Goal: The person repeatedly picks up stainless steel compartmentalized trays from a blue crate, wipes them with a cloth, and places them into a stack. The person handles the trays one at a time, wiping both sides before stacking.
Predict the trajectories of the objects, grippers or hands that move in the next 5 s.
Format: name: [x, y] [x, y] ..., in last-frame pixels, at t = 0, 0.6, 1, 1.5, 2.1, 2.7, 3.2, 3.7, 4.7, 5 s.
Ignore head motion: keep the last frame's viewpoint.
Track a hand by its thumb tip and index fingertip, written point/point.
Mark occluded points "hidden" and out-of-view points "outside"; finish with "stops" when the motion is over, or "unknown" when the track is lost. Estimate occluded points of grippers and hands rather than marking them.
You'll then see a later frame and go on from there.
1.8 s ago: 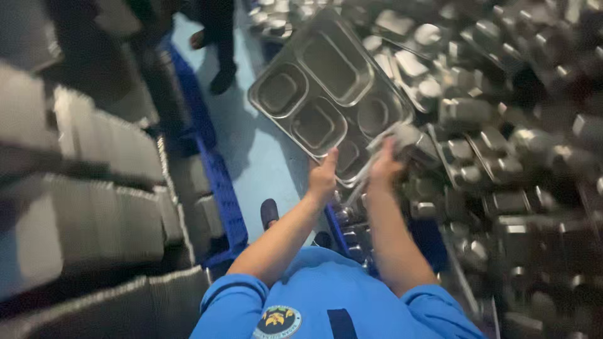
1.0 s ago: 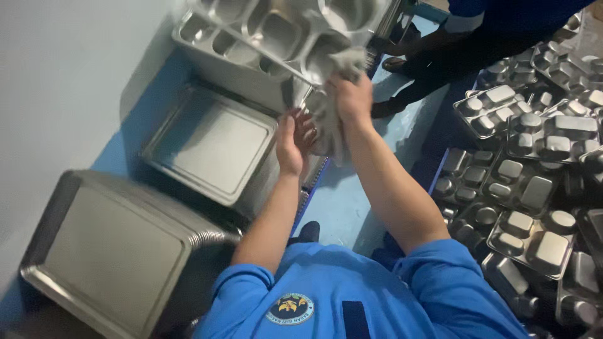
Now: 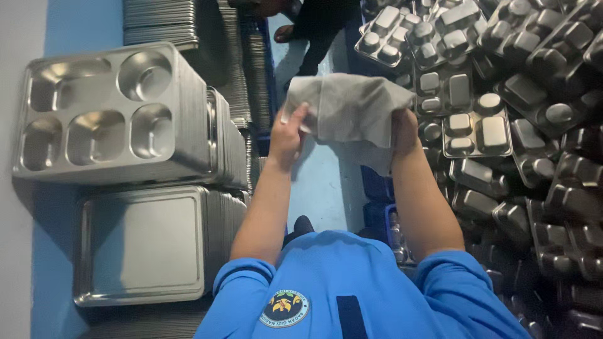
grey wiping cloth: [349, 111] [386, 155] [442, 149] outside outside outside outside outside [581, 285] outside
left hand: [305, 109]/[301, 93] [352, 141]/[356, 138] [380, 120]/[377, 128] [515, 118]/[504, 125] outside outside outside [570, 275]/[584, 280] [564, 277]/outside outside
right hand: [393, 96]/[370, 86] [424, 157]/[418, 145] [521, 156]/[519, 144] outside outside outside outside [585, 296]/[585, 283] [594, 292]/[592, 269] outside

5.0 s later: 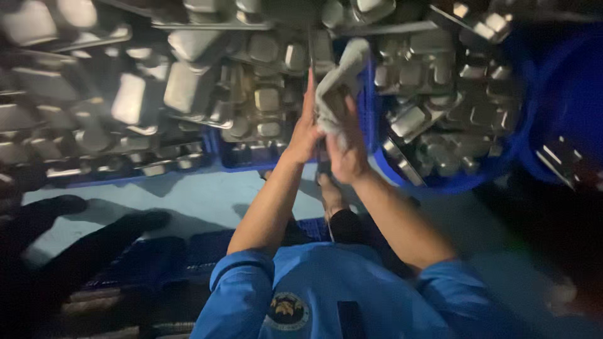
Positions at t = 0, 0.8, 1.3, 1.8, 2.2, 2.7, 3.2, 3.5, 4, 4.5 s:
grey wiping cloth: [337, 89] [295, 233] [352, 184] [356, 144] [532, 123] [476, 156] [572, 18] [458, 66] [402, 86] [489, 193]
steel compartment tray: [318, 94] [327, 140] [265, 125] [246, 129] [256, 153] [253, 165] [246, 126] [281, 149] [312, 225] [323, 191]
left hand: [323, 133]/[318, 81] [288, 265]/[299, 93] [174, 194]/[214, 105] [155, 293]/[167, 153] [130, 257]/[158, 141] [139, 263]/[188, 152] [101, 239]/[124, 118] [213, 284]/[243, 152] [297, 326]/[323, 197] [202, 316]/[250, 174]
right hand: [333, 131]/[339, 96] [295, 245]/[306, 223] [355, 187]/[355, 185] [319, 175]/[391, 122] [451, 156]/[469, 116] [511, 179]/[493, 144] [586, 69]/[532, 2] [447, 137]/[395, 88] [354, 164]/[345, 112] [584, 86]/[535, 23]

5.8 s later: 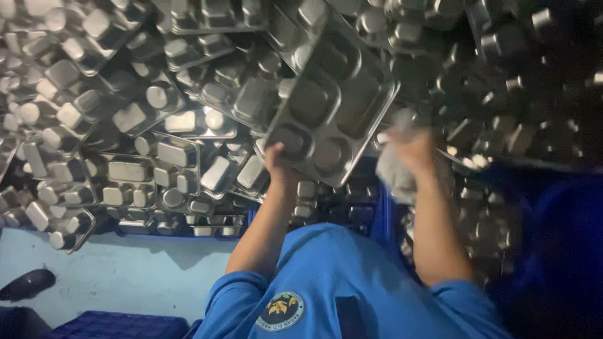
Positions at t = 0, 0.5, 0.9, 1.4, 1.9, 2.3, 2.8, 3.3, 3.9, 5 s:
grey wiping cloth: [400, 162] [368, 141] [378, 125] [349, 157] [328, 169] [319, 180] [314, 156] [328, 157] [395, 123] [264, 221]
steel compartment tray: [330, 99] [333, 121] [340, 136] [345, 123] [336, 117] [349, 96] [308, 97] [325, 88] [344, 87] [161, 231]
left hand: [283, 149]/[291, 127] [291, 152]/[294, 124] [307, 163]/[312, 136] [320, 155]/[318, 130] [294, 145]/[301, 119] [303, 153]/[307, 109] [267, 121]/[274, 108] [273, 122]/[282, 100] [264, 142]/[280, 109] [161, 283]/[144, 249]
right hand: [385, 133]/[391, 126] [363, 132]/[361, 135] [371, 107]/[370, 110] [349, 126]/[341, 120] [313, 185]/[308, 169] [321, 145]/[314, 133] [300, 201]/[310, 143] [317, 199]/[314, 158] [382, 143]/[393, 113] [268, 211]/[261, 199]

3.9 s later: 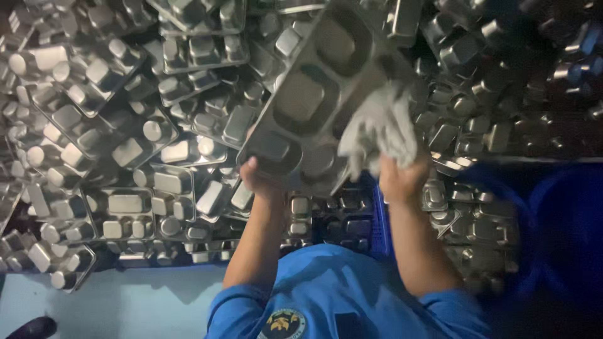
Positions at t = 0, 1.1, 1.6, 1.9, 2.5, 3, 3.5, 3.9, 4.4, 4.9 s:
grey wiping cloth: [379, 130] [259, 233] outside outside outside outside outside [181, 338] [273, 277] [331, 289]
steel compartment tray: [325, 99] [154, 247] outside outside outside outside outside hidden hidden hidden
left hand: [253, 155]/[267, 123] [156, 300]/[138, 267] outside outside outside outside outside outside/[176, 335] [271, 279]/[274, 274] [300, 279]/[297, 273]
right hand: [368, 150]/[376, 121] [263, 223]/[256, 211] outside outside outside outside outside [159, 321]/[154, 323] [272, 299]/[274, 289] [340, 294]/[336, 287]

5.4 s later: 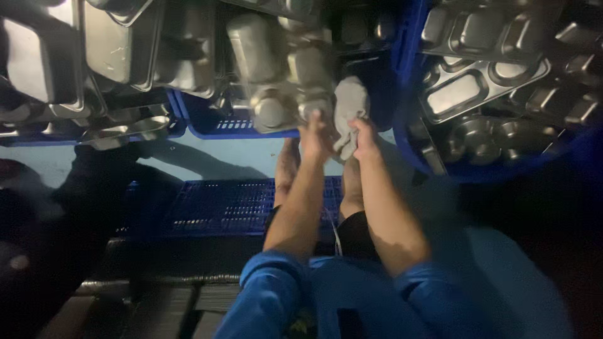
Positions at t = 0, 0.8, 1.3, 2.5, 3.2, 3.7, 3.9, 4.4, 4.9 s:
grey wiping cloth: [350, 113] [351, 167] [298, 211] outside hidden outside outside [544, 284] hidden
steel compartment tray: [281, 73] [327, 97] [389, 85] [362, 91] [416, 172] [376, 174] [372, 125] [307, 144] [370, 249]
left hand: [315, 113]/[308, 106] [290, 124]/[308, 108] [316, 144]/[351, 103] outside outside outside outside/[265, 284] outside outside
right hand: [352, 119]/[350, 111] [349, 125]/[341, 122] [320, 264]/[315, 243] outside outside unknown

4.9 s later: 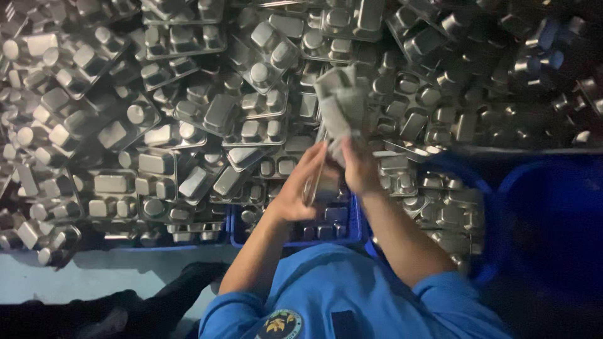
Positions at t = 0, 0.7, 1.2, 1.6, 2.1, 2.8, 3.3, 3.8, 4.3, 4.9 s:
grey wiping cloth: [339, 105] [362, 157] [369, 183] [365, 168] [351, 144] [348, 142] [302, 187] [339, 153] [377, 114] [327, 202]
steel compartment tray: [322, 155] [308, 119] [334, 122] [325, 103] [329, 120] [345, 129] [322, 120] [312, 87] [320, 117] [274, 121]
left hand: [320, 218]/[328, 144] [247, 160]/[260, 127] [336, 220]/[362, 157] [265, 153]/[277, 134] [281, 167]/[278, 123] [307, 178]/[308, 136] [278, 150]/[286, 123] [249, 151]/[261, 121] [269, 165]/[273, 122] [245, 197]/[254, 169]
right hand: [346, 145]/[342, 132] [395, 149]/[371, 129] [359, 147]/[346, 151] [353, 149]/[356, 157] [332, 142]/[336, 124] [322, 153]/[349, 125] [297, 196]/[295, 168] [359, 137]/[347, 136] [355, 125]/[366, 112] [344, 165]/[337, 159]

